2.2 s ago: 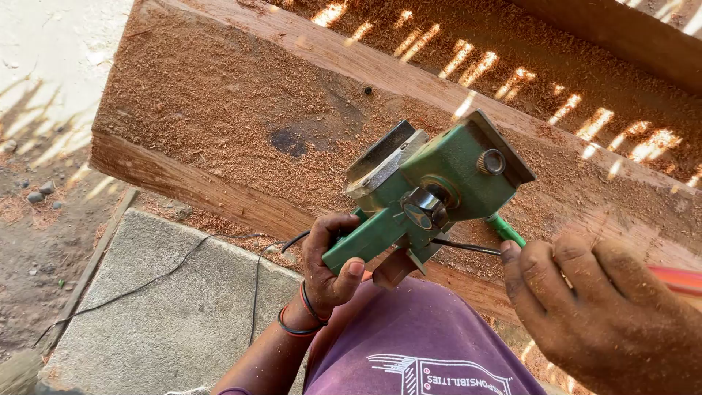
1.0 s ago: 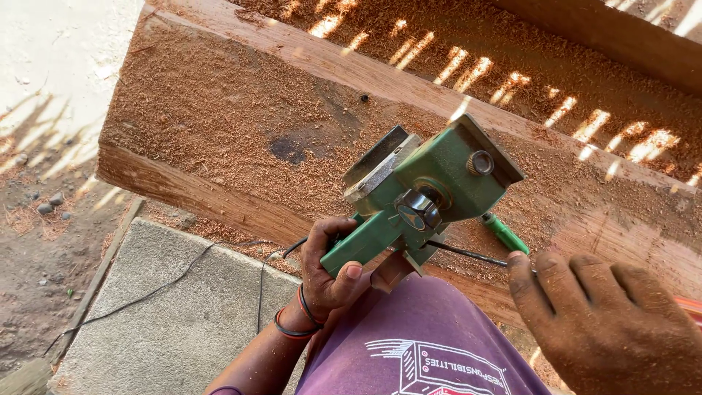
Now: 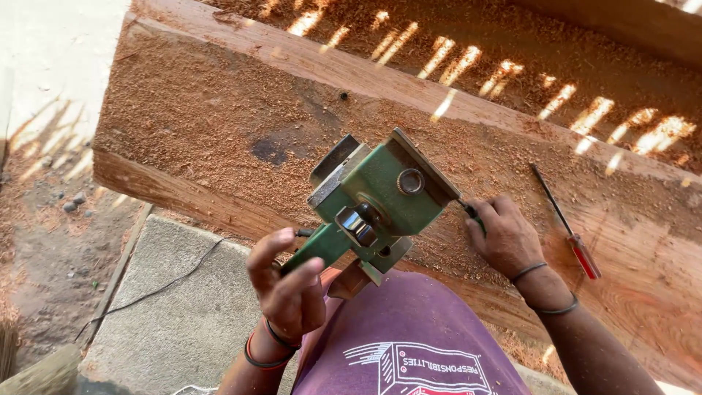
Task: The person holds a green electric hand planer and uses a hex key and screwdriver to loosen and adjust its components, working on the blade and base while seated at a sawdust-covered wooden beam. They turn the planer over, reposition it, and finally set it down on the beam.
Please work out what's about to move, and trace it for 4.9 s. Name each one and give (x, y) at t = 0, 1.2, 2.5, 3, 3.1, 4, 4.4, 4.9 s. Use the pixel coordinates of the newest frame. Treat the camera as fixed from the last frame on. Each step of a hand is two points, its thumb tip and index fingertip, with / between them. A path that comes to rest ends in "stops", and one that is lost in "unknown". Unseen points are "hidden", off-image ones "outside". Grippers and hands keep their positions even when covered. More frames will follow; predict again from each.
green-handled screwdriver: (472, 212) (442, 275) (443, 278) (451, 271) (433, 271) (442, 283) (453, 256) (434, 237)
left hand: (311, 267)/(319, 261) (315, 264)/(323, 263) (318, 271)/(327, 266) (321, 271)/(325, 268) stops
right hand: (467, 224)/(472, 205) (414, 281)/(409, 236) (404, 264)/(414, 254) (392, 260)/(411, 242) (386, 253)/(403, 235) (407, 272)/(416, 259) (421, 262)/(419, 243) (398, 247)/(393, 231)

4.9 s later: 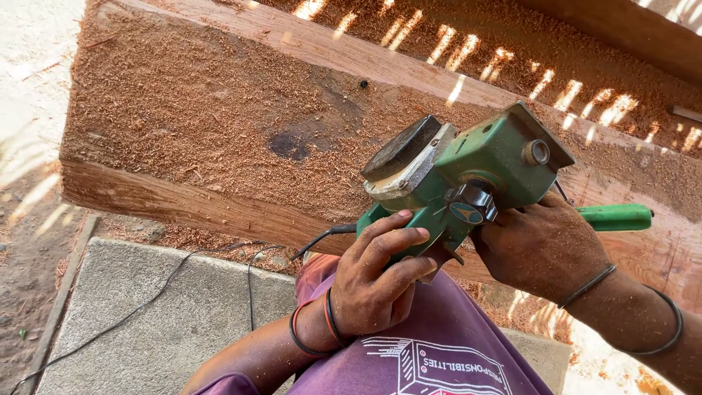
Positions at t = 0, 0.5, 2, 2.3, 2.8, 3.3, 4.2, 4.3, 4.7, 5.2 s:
green electric hand planer: (466, 178) (467, 177) (464, 177) (463, 180) (465, 183) (462, 183) (461, 183) (460, 185) stops
green-handled screwdriver: (581, 219) (583, 230) (597, 240) (586, 250) (566, 259) (582, 278) (580, 290) (581, 297) (528, 274) hidden
right hand: (479, 235)/(469, 220) (462, 241)/(471, 210) (492, 248)/(507, 235) (500, 258)/(484, 215) (492, 262)/(494, 241) (508, 275)/(494, 225) (495, 268)/(482, 220) (494, 269)/(481, 221) (497, 265)/(475, 230) (496, 288)/(462, 246)

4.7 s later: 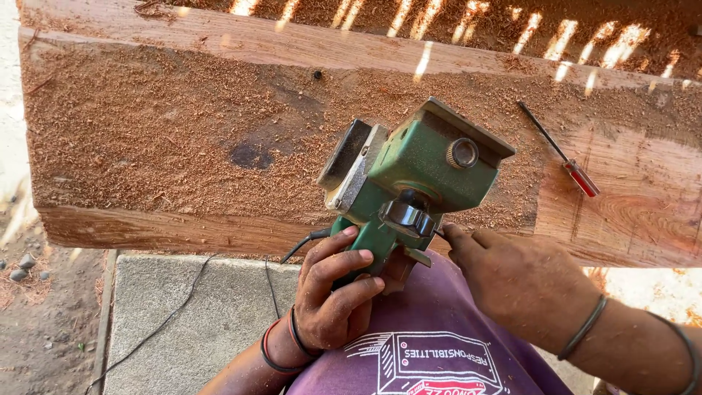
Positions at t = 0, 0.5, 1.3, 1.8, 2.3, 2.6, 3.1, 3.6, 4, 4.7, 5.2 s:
green-handled screwdriver: (505, 269) hidden hidden (544, 246) (556, 232) (535, 240) (501, 254) hidden hidden hidden (544, 242)
left hand: (378, 280)/(375, 283) (385, 284)/(376, 283) (370, 276)/(377, 282) (374, 276)/(378, 282) (388, 285)/(378, 287) (389, 286)/(379, 287) (383, 283)/(379, 287) (393, 287)/(382, 288) (397, 288)/(381, 286) (380, 282)/(384, 285) (388, 283)/(386, 285)
right hand: (470, 263)/(447, 224) (472, 287)/(437, 242) (472, 277)/(435, 226) (464, 261)/(456, 234) (464, 250)/(466, 239) (469, 254)/(463, 245) (463, 266)/(454, 244) (463, 266)/(445, 239) (472, 267)/(447, 238) (467, 266)/(461, 242) (461, 256)/(464, 231)

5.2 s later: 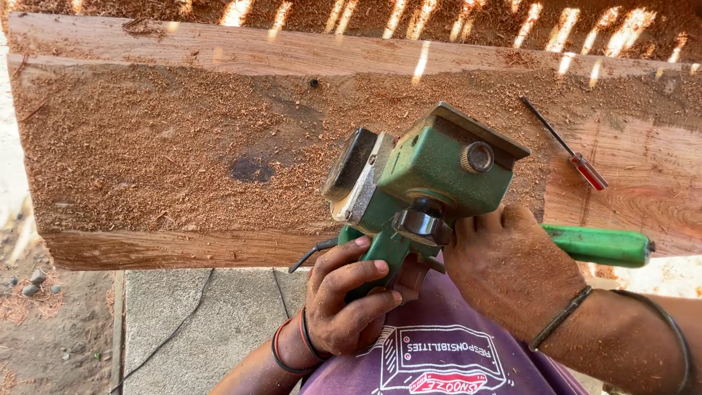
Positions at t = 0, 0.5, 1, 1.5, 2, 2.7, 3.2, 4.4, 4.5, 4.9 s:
green electric hand planer: (420, 195) (419, 196) (417, 195) (418, 195) (413, 194) (413, 194) (413, 192) (395, 190) stops
green-handled screwdriver: (554, 240) (553, 238) (565, 207) (559, 192) (561, 186) (570, 196) (579, 211) (562, 173) (560, 170) (518, 202)
small carbon brush with spring: hidden hidden hidden hidden hidden hidden (460, 227) (445, 142) stops
left hand: (396, 290)/(393, 294) (403, 292)/(392, 296) (393, 290)/(391, 293) (396, 290)/(392, 293) (388, 286)/(389, 289) (391, 285)/(389, 291) (384, 284)/(387, 291) (375, 275)/(380, 285) (375, 275)/(380, 284) (383, 276)/(382, 287)
right hand: (469, 257)/(471, 231) (463, 250)/(469, 237) (446, 232)/(436, 213) (431, 239)/(422, 201) (440, 233)/(428, 204) (443, 228)/(439, 206) (477, 223)/(503, 227) (451, 140)/(465, 159) (456, 149)/(470, 158) (448, 140)/(437, 123)

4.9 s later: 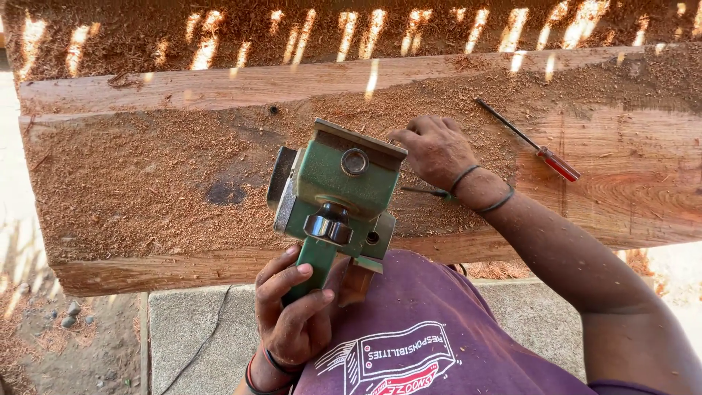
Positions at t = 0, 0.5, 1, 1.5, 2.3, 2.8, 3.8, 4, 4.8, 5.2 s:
small carbon brush with spring: (410, 150) (410, 147) (424, 217) (413, 227) (415, 226) (426, 228) (434, 217) (437, 211) (442, 202) (443, 203)
left hand: (330, 285)/(325, 295) (332, 289)/(326, 300) (310, 292)/(306, 287) (305, 295)/(306, 291) (306, 297)/(311, 293) (305, 289)/(308, 291) (299, 288)/(307, 286) stops
right hand: (408, 150)/(395, 136) (407, 154)/(407, 148) (422, 225)/(424, 213) (416, 235)/(419, 222) (412, 234)/(422, 221) (422, 239)/(435, 218) (432, 236)/(435, 207) (439, 230)/(439, 196) (459, 214)/(436, 188) (460, 211)/(436, 192)

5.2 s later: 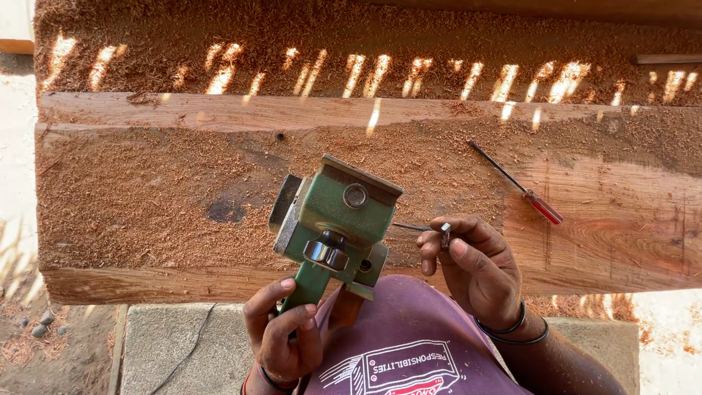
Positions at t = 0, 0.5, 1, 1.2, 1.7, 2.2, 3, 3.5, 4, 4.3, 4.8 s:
small carbon brush with spring: (445, 236) (448, 240) (447, 248) (452, 237) (448, 225) (444, 226) (442, 219) (442, 225) (434, 236) (431, 254) (427, 271)
right hand: (461, 246)/(438, 225) (457, 248)/(437, 226) (450, 252)/(431, 236) (454, 245)/(434, 229) (455, 236)/(435, 222) (456, 235)/(445, 220) (449, 233)/(433, 215) (445, 239)/(441, 223) (434, 252)/(438, 234) (430, 267)/(433, 249) (424, 282)/(431, 267)

